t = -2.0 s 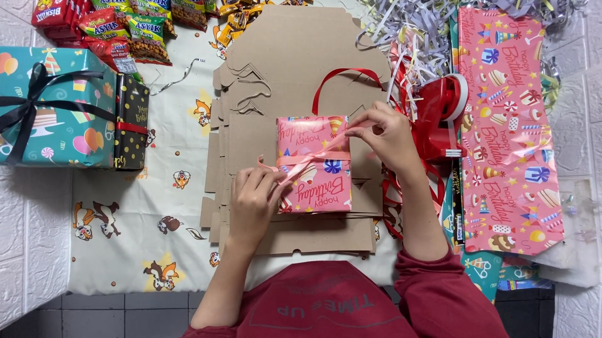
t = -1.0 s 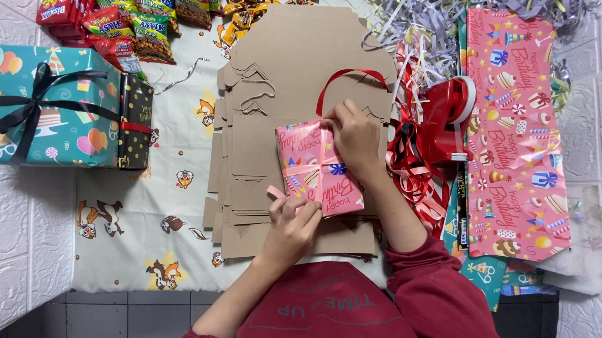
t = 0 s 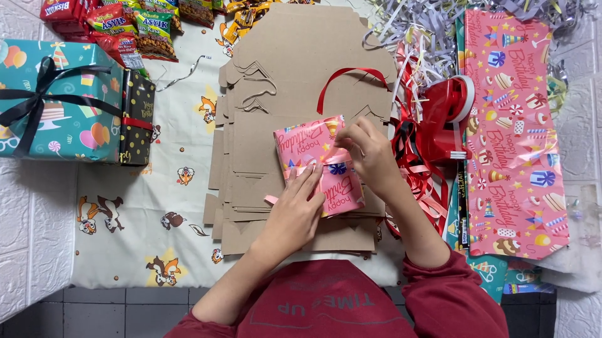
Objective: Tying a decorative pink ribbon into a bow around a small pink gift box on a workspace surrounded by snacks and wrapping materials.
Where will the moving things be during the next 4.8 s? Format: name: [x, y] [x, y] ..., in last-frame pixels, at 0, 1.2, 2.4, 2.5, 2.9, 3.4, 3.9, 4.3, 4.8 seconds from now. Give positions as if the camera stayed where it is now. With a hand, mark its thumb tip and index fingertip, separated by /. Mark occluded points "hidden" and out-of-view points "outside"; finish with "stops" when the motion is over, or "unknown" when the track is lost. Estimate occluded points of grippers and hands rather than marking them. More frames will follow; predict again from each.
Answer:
left hand: [322, 207]/[321, 200] [307, 207]/[300, 191] [317, 151]/[322, 151] [317, 149]/[321, 148] [318, 147]/[327, 147] [316, 149]/[324, 148] [320, 150]/[329, 145] [319, 155]/[332, 148] [324, 155]/[329, 156]
right hand: [337, 141]/[335, 143] [351, 171]/[323, 166] [356, 173]/[328, 170] [359, 173]/[326, 167] [350, 175]/[331, 169] [342, 163]/[337, 150] [344, 166]/[336, 157] [325, 156]/[328, 149] [314, 147]/[318, 139]

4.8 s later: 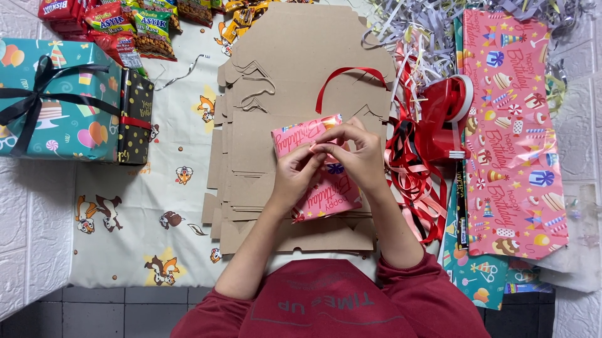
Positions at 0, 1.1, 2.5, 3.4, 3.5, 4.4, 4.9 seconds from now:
left hand: [323, 154]/[328, 155] [320, 154]/[329, 144] [321, 158]/[309, 155] [322, 154]/[311, 154] [320, 154]/[309, 154] [323, 162]/[313, 162] [320, 160]/[312, 165]
right hand: [313, 146]/[317, 138] [326, 151]/[327, 145] [334, 151]/[334, 157] [326, 164]/[321, 164] [324, 163]/[320, 165] [328, 162]/[328, 160] [323, 157]/[333, 165]

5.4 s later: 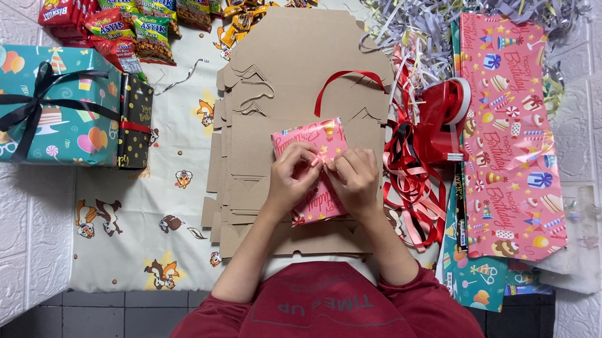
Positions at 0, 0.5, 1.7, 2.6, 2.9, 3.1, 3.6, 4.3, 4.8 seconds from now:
left hand: [322, 161]/[313, 167] [318, 160]/[310, 168] [310, 182]/[304, 186] [316, 208]/[300, 190] [315, 193]/[308, 185] [314, 189]/[307, 187] [307, 181]/[305, 178] [323, 197]/[319, 188] [316, 197]/[312, 192]
right hand: [326, 157]/[336, 172] [328, 157]/[327, 147] [323, 136]/[322, 131] [337, 134]/[333, 127] [343, 165]/[340, 156] [326, 194]/[328, 178] [314, 197]/[312, 191] [324, 191]/[323, 176] [337, 188]/[340, 185]

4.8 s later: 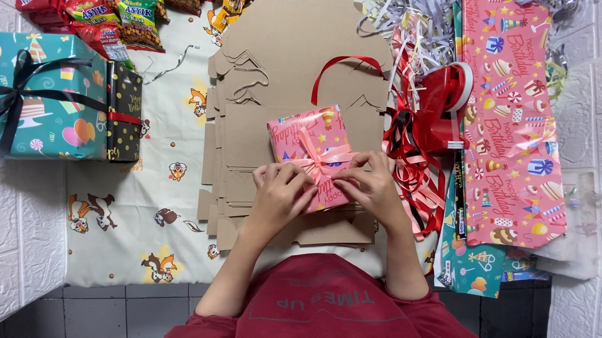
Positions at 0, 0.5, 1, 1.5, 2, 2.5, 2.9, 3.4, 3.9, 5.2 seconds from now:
small pink birthday gift box: [313, 160] [313, 160] [321, 146] [316, 143] stops
light pink satin ribbon: [316, 163] [316, 160] [322, 146] [318, 143] [318, 144] [317, 140] [318, 139] [317, 140] [302, 142] [302, 135]
left hand: [314, 189]/[310, 183] [277, 166]/[261, 141] [299, 141]/[291, 105] [237, 132]/[247, 123] [250, 137]/[265, 130] [298, 155]/[298, 139] [295, 150]/[292, 141] [291, 147]/[292, 144] [293, 146]/[291, 135] [284, 139]/[287, 132]
right hand: [335, 179]/[338, 176] [369, 149]/[359, 131] [360, 163]/[366, 127] [378, 135]/[380, 116] [364, 136]/[365, 120] [334, 120]/[335, 98] [331, 111]/[334, 101] [329, 112]/[331, 106] [302, 149]/[307, 142] [311, 142]/[307, 140]

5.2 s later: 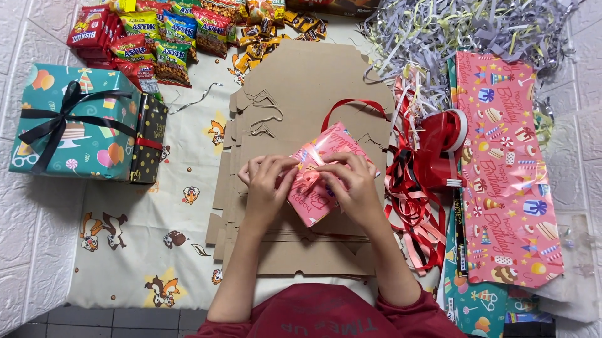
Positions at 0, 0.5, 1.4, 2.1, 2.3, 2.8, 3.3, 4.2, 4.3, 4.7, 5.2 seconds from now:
light pink satin ribbon: [313, 167] [327, 174] [321, 175] [324, 175] [326, 174] [327, 174] [317, 178] stops
left hand: [296, 170]/[299, 164] [304, 181]/[307, 173] [306, 186]/[306, 174] [299, 175]/[296, 167] [308, 185]/[302, 177] [314, 187]/[308, 187] [302, 182]/[300, 175] [312, 180]/[310, 178] [312, 172]/[310, 176] [315, 172]/[314, 156] [312, 175]/[313, 162]
right hand: [321, 174]/[317, 172] [347, 153]/[351, 143] [321, 186]/[321, 181] [336, 183]/[335, 179] [341, 183]/[348, 179] [351, 173]/[348, 169] [325, 177]/[323, 176] [321, 182]/[323, 179] [322, 181]/[325, 179] [317, 180]/[320, 172] [323, 186]/[321, 171]

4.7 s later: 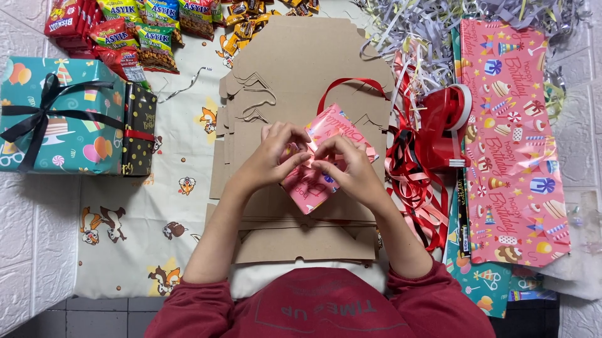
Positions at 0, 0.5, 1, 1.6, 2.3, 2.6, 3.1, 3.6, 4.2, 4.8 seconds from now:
light pink satin ribbon: [311, 158] [313, 159] [321, 159] [321, 158] [320, 159] [320, 158] [323, 163] stops
left hand: [310, 157]/[309, 141] [307, 160]/[308, 147] [307, 184]/[300, 172] [293, 147]/[287, 124] [295, 178]/[296, 174] [315, 152]/[299, 144] [327, 188]/[319, 186] [321, 177]/[305, 185] [316, 176]/[325, 161] [316, 176]/[325, 162]
right hand: [312, 166]/[315, 157] [319, 171]/[316, 156] [345, 160]/[339, 155] [342, 177]/[361, 172] [342, 144]/[325, 143] [331, 144]/[328, 135] [341, 176]/[339, 164] [349, 160]/[344, 164] [351, 167]/[339, 169] [332, 163]/[344, 164]

